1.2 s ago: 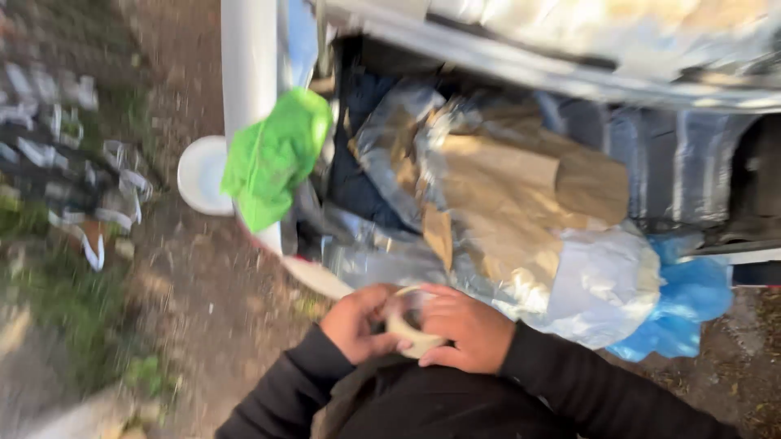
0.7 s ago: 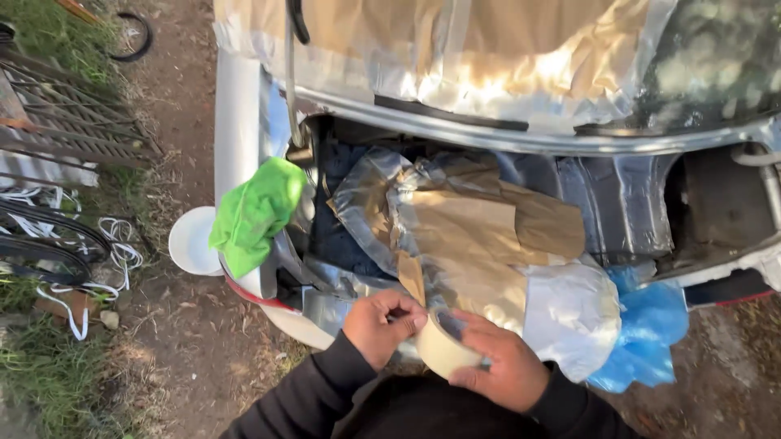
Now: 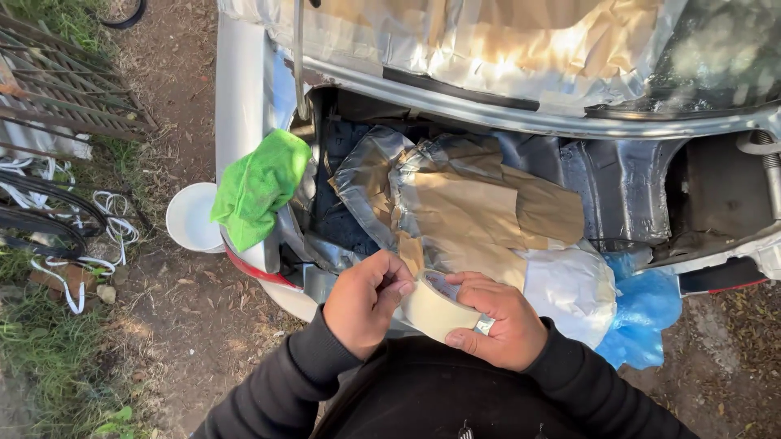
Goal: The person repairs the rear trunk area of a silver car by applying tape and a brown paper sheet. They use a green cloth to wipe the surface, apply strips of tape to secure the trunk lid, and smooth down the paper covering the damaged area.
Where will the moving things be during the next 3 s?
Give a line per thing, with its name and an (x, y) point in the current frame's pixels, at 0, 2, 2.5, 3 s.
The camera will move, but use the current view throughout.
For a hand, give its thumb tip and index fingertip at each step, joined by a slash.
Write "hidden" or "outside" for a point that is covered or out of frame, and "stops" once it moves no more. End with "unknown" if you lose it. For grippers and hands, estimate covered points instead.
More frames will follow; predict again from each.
masking tape roll: (442, 309) (382, 273) (353, 274) (353, 274)
right hand: (448, 342)/(461, 316) (389, 294)/(363, 281) (410, 361)/(402, 332) outside/(693, 432)

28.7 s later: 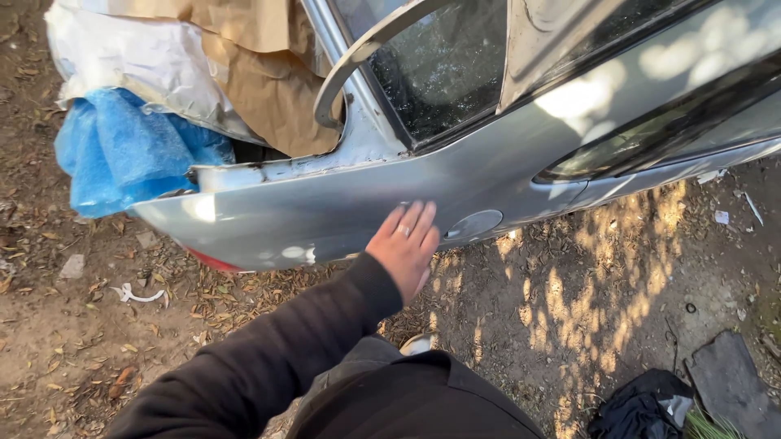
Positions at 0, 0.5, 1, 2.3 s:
strip of masking tape: hidden hidden (381, 353) outside
left hand: (425, 269)/(431, 226) (288, 419)/(283, 421) outside outside

